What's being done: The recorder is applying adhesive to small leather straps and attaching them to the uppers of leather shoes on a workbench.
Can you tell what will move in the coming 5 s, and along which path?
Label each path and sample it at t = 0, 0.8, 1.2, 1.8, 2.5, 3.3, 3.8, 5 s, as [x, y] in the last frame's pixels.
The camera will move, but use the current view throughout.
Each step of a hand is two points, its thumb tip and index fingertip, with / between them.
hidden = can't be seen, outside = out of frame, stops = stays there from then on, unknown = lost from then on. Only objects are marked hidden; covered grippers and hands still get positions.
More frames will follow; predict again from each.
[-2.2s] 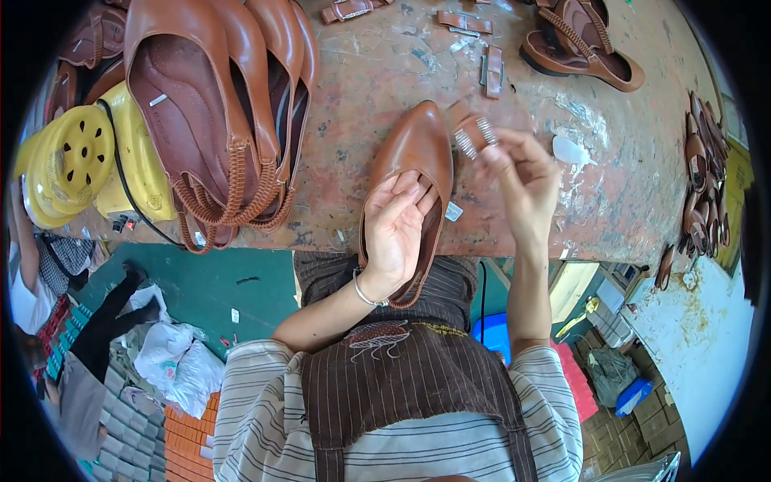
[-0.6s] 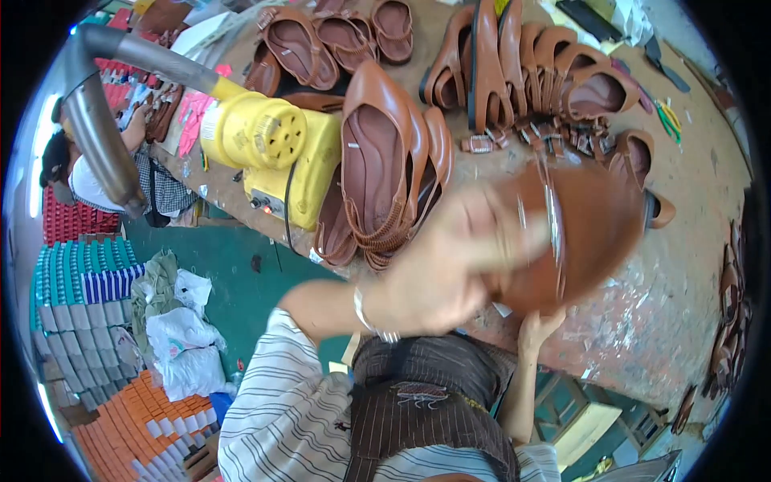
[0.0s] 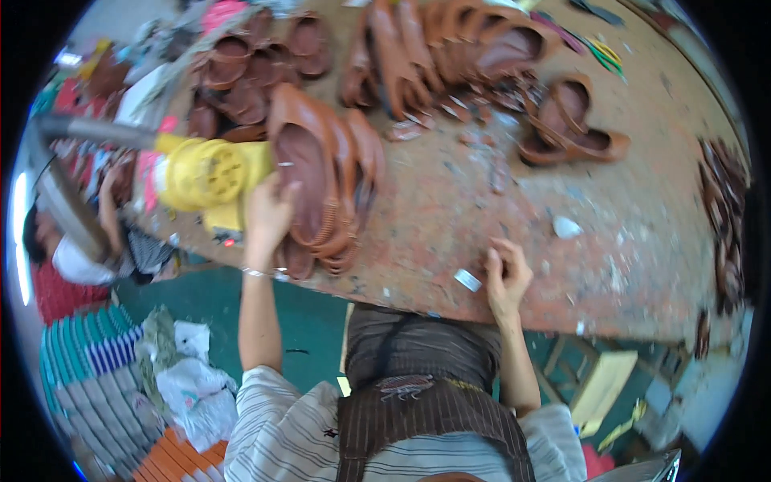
small white glue bottle: [566, 227] [542, 243] [471, 244] [462, 241] [469, 241] [569, 222] stops
brown slingback shoe: [304, 163] [430, 267] [432, 264] [435, 262] [436, 264] [435, 264] [436, 270] [435, 260]
small leather strap with rhinestone buckle: [499, 176] [499, 176] [499, 176] [499, 176] [499, 176] [499, 176] [501, 195] [437, 224]
left hand: [294, 184]/[285, 178] [403, 289]/[403, 274] [431, 251]/[434, 235] [432, 252]/[437, 238] [431, 253]/[437, 239] [428, 256]/[428, 243] [427, 254]/[428, 252] [427, 236]/[438, 226]
right hand: [494, 252]/[495, 243] [531, 243]/[539, 233] [465, 255]/[473, 237] [461, 250]/[468, 237] [468, 249]/[479, 244] [556, 239]/[575, 232] [508, 201]/[510, 193] [448, 221]/[450, 218]

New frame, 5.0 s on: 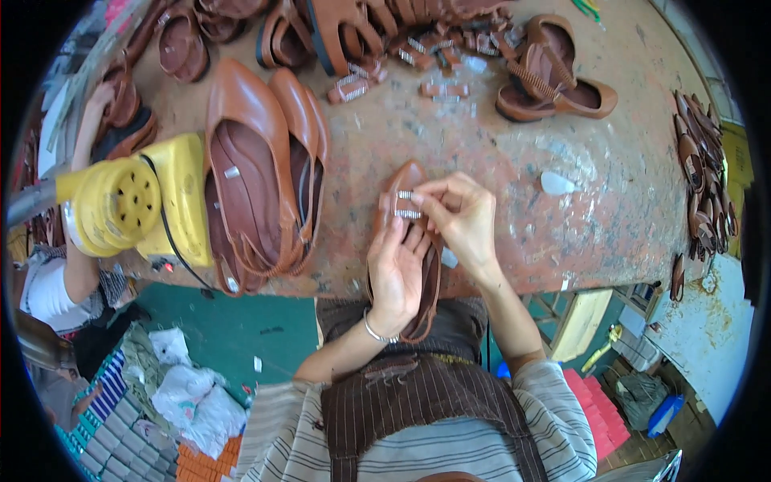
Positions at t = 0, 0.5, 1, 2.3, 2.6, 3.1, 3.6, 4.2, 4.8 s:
small white glue bottle: [557, 183] [557, 183] [557, 183] [555, 193] [488, 229] [446, 233] [443, 231] [443, 232] [534, 195]
brown slingback shoe: [407, 243] [413, 262] [352, 174] hidden hidden hidden hidden hidden hidden
brown slingback shoe: [247, 163] [247, 163] [247, 163] [409, 264] [409, 256] stops
small leather strap with rhinestone buckle: [406, 205] [411, 231] hidden hidden hidden hidden hidden hidden hidden
left hand: [396, 222]/[407, 206] [405, 231]/[408, 229] [270, 190]/[274, 146] [379, 274]/[377, 270] [400, 281]/[399, 252] [408, 254]/[409, 226] [410, 254]/[411, 228] [409, 254]/[410, 227] [413, 250]/[412, 237]
right hand: [418, 199]/[420, 195] [463, 219]/[466, 216] [473, 217]/[471, 216] [541, 191]/[549, 186] [479, 232]/[485, 218] [446, 240]/[452, 224] [445, 239]/[453, 227] [448, 241]/[453, 229] [524, 200]/[531, 189]

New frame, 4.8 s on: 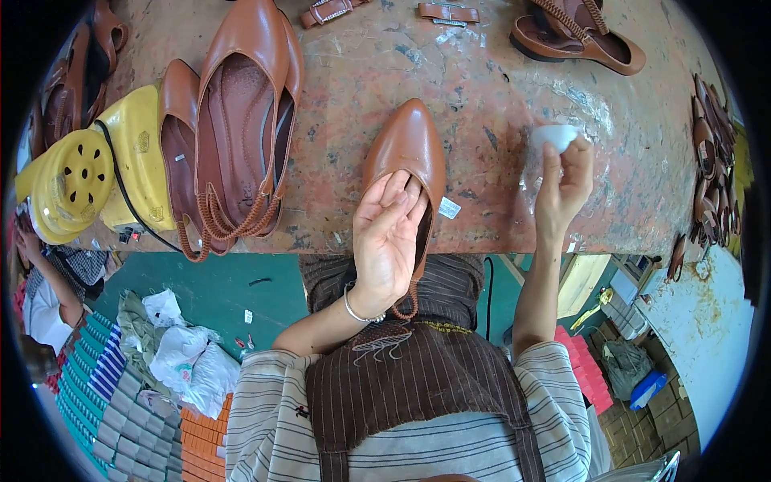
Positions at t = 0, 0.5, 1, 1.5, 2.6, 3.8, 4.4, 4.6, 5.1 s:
small white glue bottle: [553, 139] [570, 134] [570, 134] [570, 134] [570, 134] [570, 134] [570, 137] [570, 147] [476, 180]
brown slingback shoe: [402, 195] [397, 199] [398, 198] [399, 201] [397, 191] hidden [114, 8] stops
brown slingback shoe: [242, 114] [242, 114] [242, 114] [242, 114] [242, 114] [239, 113] [171, 166] [407, 206] [405, 202]
small leather strap with rhinestone buckle: [448, 13] [448, 13] [451, 117] [399, 155] [405, 148] hidden hidden hidden hidden
left hand: [403, 194]/[402, 178] [385, 194]/[390, 175] [387, 190]/[394, 176] [390, 185]/[399, 167] [385, 151]/[407, 141] [210, 127]/[199, 100] [187, 209]/[158, 179] [350, 218]/[346, 184] [419, 207]/[411, 167]
right hand: [539, 143]/[548, 131] [507, 122]/[514, 96] [463, 107]/[455, 87] [415, 151]/[412, 139] [492, 160]/[486, 151] [491, 167]/[490, 158] [550, 129]/[565, 124] [545, 136]/[551, 128] [462, 186]/[473, 160]

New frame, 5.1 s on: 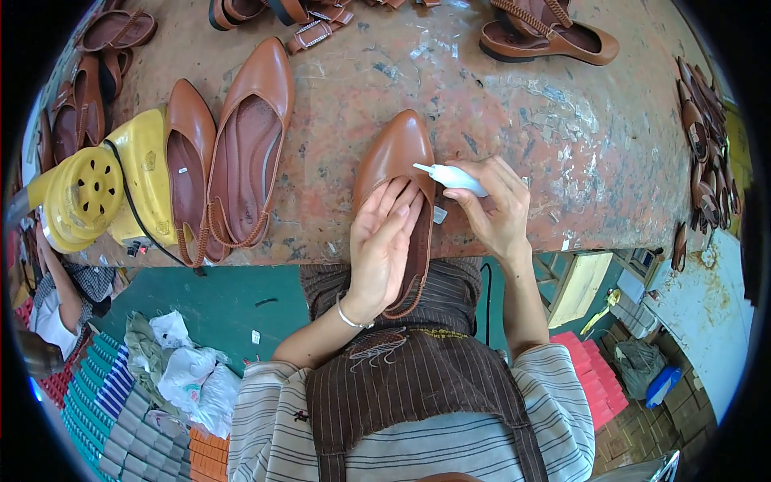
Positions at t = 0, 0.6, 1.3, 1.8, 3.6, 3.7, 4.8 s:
small white glue bottle: [455, 178] [444, 175] [443, 177] [455, 178] [544, 137] stops
small leather strap with rhinestone buckle: hidden hidden hidden hidden [422, 65] [430, 83] [405, 160]
left hand: [407, 210]/[399, 175] [409, 207]/[402, 172] [407, 205]/[404, 173] [408, 206]/[402, 173] [405, 200]/[406, 176] [404, 200]/[404, 177] [405, 172]/[414, 164]
right hand: [447, 189]/[456, 163] [442, 188]/[452, 170] [442, 186]/[456, 177] [452, 188]/[463, 176] [430, 68]/[433, 48] [441, 92]/[442, 70] [427, 180]/[425, 150]

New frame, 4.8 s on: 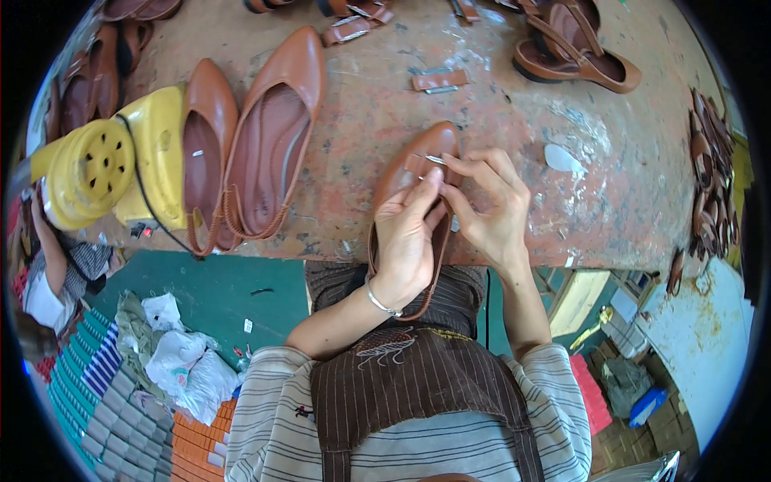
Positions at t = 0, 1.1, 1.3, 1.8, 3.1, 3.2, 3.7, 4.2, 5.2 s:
small white glue bottle: [563, 159] [563, 159] [563, 159] [562, 164] [461, 184] [461, 184] [463, 185] [544, 168] [555, 159]
brown slingback shoe: [413, 217] [113, 45] [149, 31] stops
brown slingback shoe: [272, 135] [272, 135] [272, 135] [405, 208] stops
small leather strap with rhinestone buckle: [438, 81] [438, 81] [438, 81] [438, 81] [438, 81] [438, 81] [438, 81] [438, 81] [464, 138]
right hand: [449, 190]/[452, 160] [490, 193]/[487, 188] [534, 200]/[542, 195] [545, 163]/[555, 158] [465, 195]/[470, 181] [465, 194]/[470, 181] [468, 196]/[473, 184] [533, 174]/[537, 162] [482, 137]/[474, 124]

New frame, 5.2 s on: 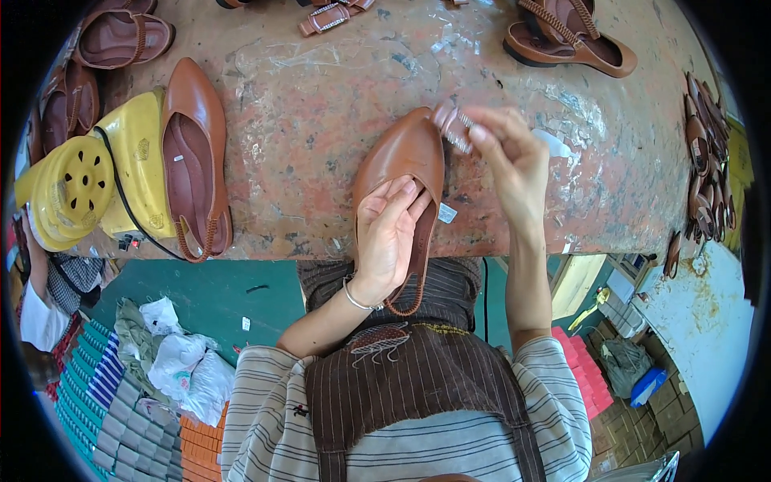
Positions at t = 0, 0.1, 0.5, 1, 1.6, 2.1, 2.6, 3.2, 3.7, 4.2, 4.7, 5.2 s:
small white glue bottle: [553, 145] [553, 145] [553, 145] [553, 145] [553, 145] [553, 145] [553, 145] [553, 145] [553, 145] [553, 145] [548, 144] [503, 166]
brown slingback shoe: [399, 202] [396, 203] [397, 205] [399, 205] [406, 219] hidden hidden hidden hidden hidden hidden hidden
nested stack of brown shoes: outside outside outside outside outside outside outside [200, 143] [213, 140] stops
brown slingback shoe: hidden hidden hidden hidden outside outside outside [305, 87] [463, 57] [411, 210] [411, 210] [405, 205]
small leather strap with rhinestone buckle: [454, 127] [449, 155] [413, 161] [413, 160] [425, 208] hidden hidden hidden hidden hidden hidden hidden
left hand: [408, 185]/[412, 181] [408, 181]/[415, 175] [407, 181]/[420, 160] [408, 180]/[419, 161] [402, 204]/[404, 203] unknown
right hand: [474, 125]/[465, 111] [465, 147]/[456, 134] [432, 157]/[425, 142] [428, 155]/[423, 140] [484, 167]/[485, 153] [457, 167]/[460, 153] outside [253, 163]/[271, 129] [356, 171]/[377, 180] [477, 230]/[486, 220] [527, 146]/[548, 136] [482, 164]/[496, 152]

